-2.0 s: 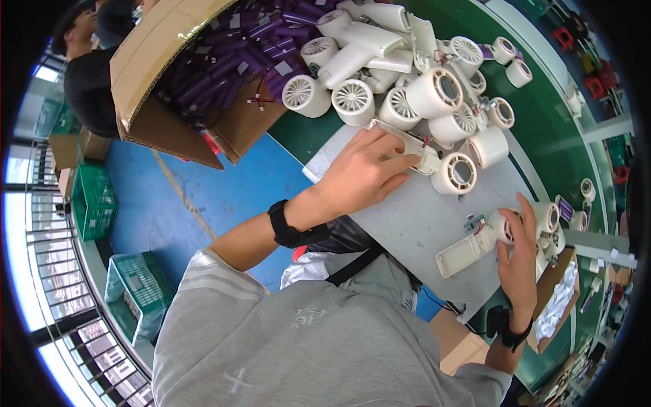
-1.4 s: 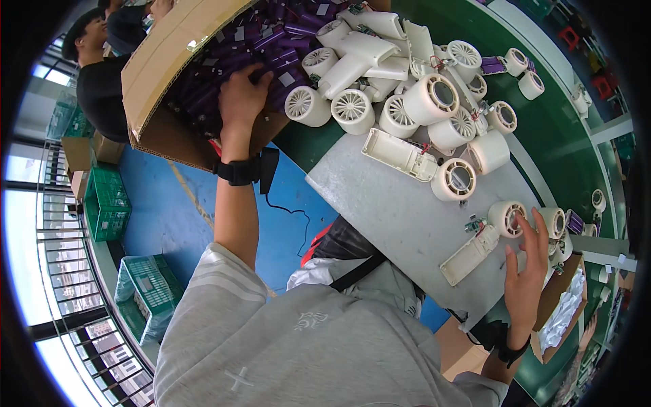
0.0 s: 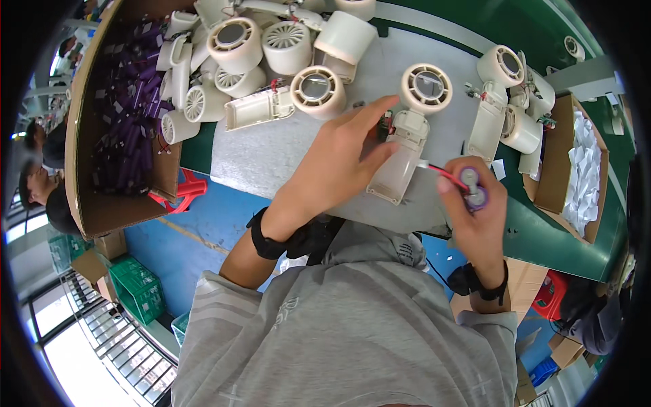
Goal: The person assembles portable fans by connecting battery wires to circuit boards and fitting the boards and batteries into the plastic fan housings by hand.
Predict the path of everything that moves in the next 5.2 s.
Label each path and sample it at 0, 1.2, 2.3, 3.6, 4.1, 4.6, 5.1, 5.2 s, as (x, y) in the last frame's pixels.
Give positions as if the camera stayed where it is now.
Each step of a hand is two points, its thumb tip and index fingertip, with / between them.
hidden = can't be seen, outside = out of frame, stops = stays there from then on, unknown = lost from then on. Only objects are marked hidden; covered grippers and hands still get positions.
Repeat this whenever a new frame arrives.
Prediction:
purple battery pack: (473, 190) (430, 190) (456, 183) (449, 187) (491, 171) (472, 187) (461, 192) (459, 191)
small green circuit board: (387, 123) hidden (415, 155) (414, 157) (426, 156) (419, 160) (425, 157) (426, 155)
left hand: (389, 143)/(392, 104) (378, 171)/(408, 149) (399, 170)/(418, 130) (400, 167)/(415, 141) (399, 168)/(424, 152) (407, 171)/(421, 150) (408, 166)/(420, 149) (408, 165)/(421, 147)
right hand: (437, 190)/(448, 179) (410, 178)/(418, 165) (417, 168)/(430, 155) (427, 164)/(426, 143) (460, 165)/(473, 141) (441, 172)/(446, 167) (432, 179)/(433, 174) (431, 177)/(435, 177)

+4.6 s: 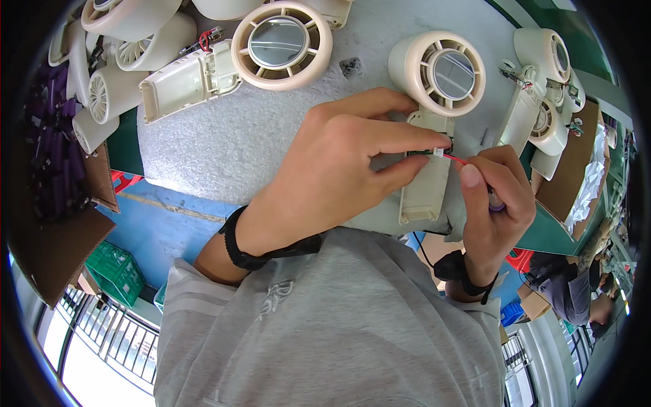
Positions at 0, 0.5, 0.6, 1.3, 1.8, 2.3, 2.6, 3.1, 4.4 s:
white portable fan housing: (433, 118) (432, 116) (435, 114) (424, 124) (416, 122) (422, 116) (417, 120) (424, 120) (429, 117)
purple battery pack: (494, 198) (479, 200) (476, 196) (474, 201) (458, 192) (473, 191) (466, 189) (461, 201) (465, 174)
left hand: (413, 160)/(440, 139) (416, 156)/(437, 137) (417, 154)/(439, 135) (413, 164)/(429, 139) (399, 156)/(419, 133) (405, 158)/(431, 133) (390, 161)/(422, 136) (388, 162)/(431, 138) (394, 159)/(428, 137)
right hand: (457, 168)/(465, 162) (443, 173)/(446, 168) (443, 171)/(447, 171) (437, 167)/(444, 164) (418, 169)/(422, 162) (431, 171)/(434, 168) (424, 175)/(427, 173) (421, 174)/(426, 166) (432, 158)/(436, 124)

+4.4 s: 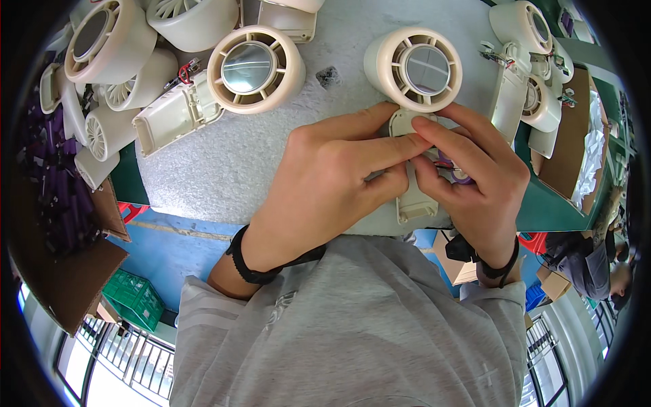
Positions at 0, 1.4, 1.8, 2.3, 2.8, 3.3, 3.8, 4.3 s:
white portable fan housing: (413, 114) hidden (401, 110) (399, 120) (400, 110) (400, 116) (397, 109) (396, 120)
purple battery pack: (455, 167) (444, 161) (445, 156) (444, 165) (455, 161) (443, 163) (439, 221) (419, 233)
white adhesive backing paper: hidden (463, 167) (466, 160) (463, 163) (512, 158) hidden hidden hidden
right hand: (423, 155)/(421, 120) (467, 178)/(472, 170) (470, 179)/(477, 173) (460, 183)/(468, 179) (529, 173)/(534, 167) (449, 175)/(452, 139) (443, 239)/(419, 159) (418, 261)/(409, 207)

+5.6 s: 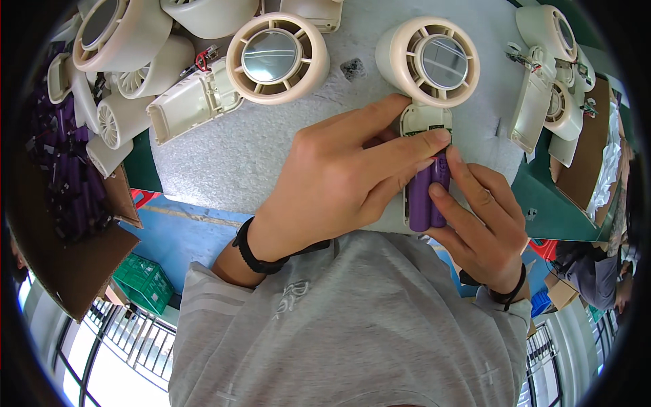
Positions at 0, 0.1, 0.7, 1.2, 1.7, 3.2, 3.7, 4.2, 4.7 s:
white portable fan housing: (427, 117) (427, 118) (429, 118) (427, 105) (426, 110) outside hidden hidden hidden
purple battery pack: (428, 191) (430, 192) (428, 190) (427, 177) (427, 175) outside outside hidden hidden
left hand: (412, 164)/(436, 136) (412, 171)/(436, 136) (409, 200)/(437, 133) (410, 185)/(439, 128) (415, 182)/(437, 125) (426, 190)/(436, 165) (422, 186)/(436, 161) (421, 183)/(433, 161) (423, 197)/(427, 108)
right hand: (435, 221)/(440, 184) (436, 223)/(440, 185) (432, 212)/(443, 184) (419, 218)/(441, 152) (420, 219)/(433, 149) unknown

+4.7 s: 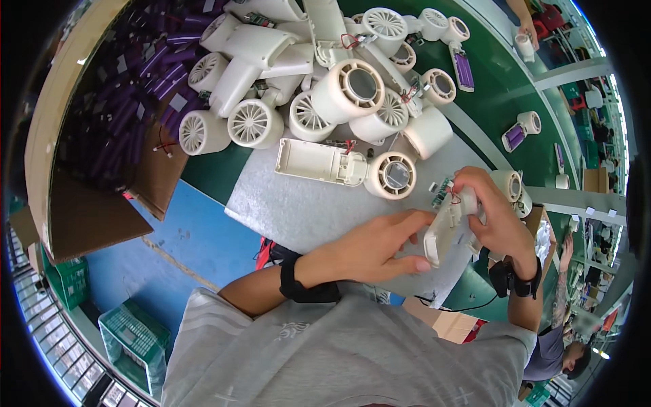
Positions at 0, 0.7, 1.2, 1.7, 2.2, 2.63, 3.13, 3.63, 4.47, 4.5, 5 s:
white portable fan housing: (451, 215) (422, 241) (424, 244) (417, 254) (422, 243) (430, 229) (434, 231) stops
purple battery pack: hidden hidden hidden hidden (277, 128) (481, 270) (441, 273) (442, 274) (436, 275) (435, 277) (446, 277)
small green circuit board: (442, 192) hidden hidden hidden hidden hidden (416, 248) (416, 243) (417, 241) (417, 242) (414, 248)
left hand: (430, 260)/(433, 221) (427, 251)/(430, 218) (427, 236)/(441, 219) (435, 219)/(447, 203) (427, 230)/(440, 213) (404, 238)/(425, 235) (395, 248)/(422, 244) (400, 249)/(423, 235) (399, 257)/(419, 251) (402, 257)/(423, 250) (410, 265)/(423, 246)
right hand: (475, 221)/(454, 192) (480, 225)/(457, 210) (191, 176)/(165, 155) (122, 131)/(112, 123) (259, 148)/(270, 91) (477, 264)/(485, 252) (422, 255)/(441, 264) (423, 257)/(444, 266) (420, 262)/(431, 261) (420, 262)/(431, 261) (419, 269)/(436, 263)

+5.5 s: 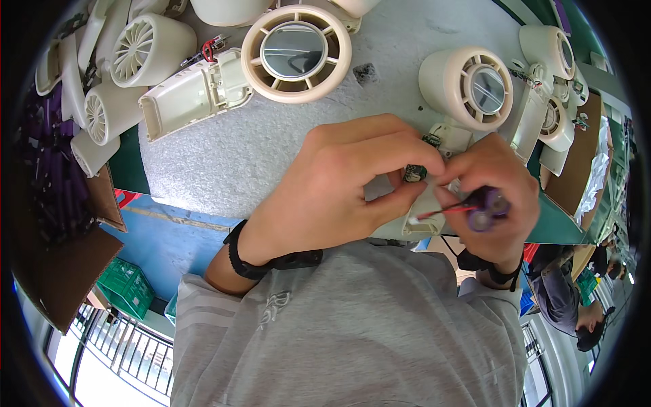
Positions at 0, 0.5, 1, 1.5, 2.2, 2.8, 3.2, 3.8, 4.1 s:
white portable fan housing: (451, 134) (448, 138) (447, 138) (449, 139) (449, 141) (449, 135) (441, 131) (433, 127) (429, 123)
purple battery pack: (486, 209) (491, 197) (478, 195) (484, 198) (479, 205) (468, 197) (459, 189) (441, 182) (447, 177)
small green circuit board: (418, 168) (411, 167) (407, 165) (413, 160) (427, 161) (436, 162) (425, 154) (412, 151) (411, 143)
left hand: (414, 191)/(440, 170) (417, 199)/(424, 172) (412, 188)/(423, 168) (405, 187)/(438, 148) (395, 180)/(440, 144) (404, 176)/(435, 145) (392, 170)/(419, 147) (380, 163)/(402, 143) (387, 159)/(406, 132)
right hand: (436, 195)/(454, 187) (450, 179)/(455, 161) (435, 182)/(435, 167) (442, 187)/(441, 168) (436, 185)/(438, 176) (432, 173)/(451, 142) (416, 171)/(433, 138) (406, 163)/(424, 137) (410, 161)/(428, 136)

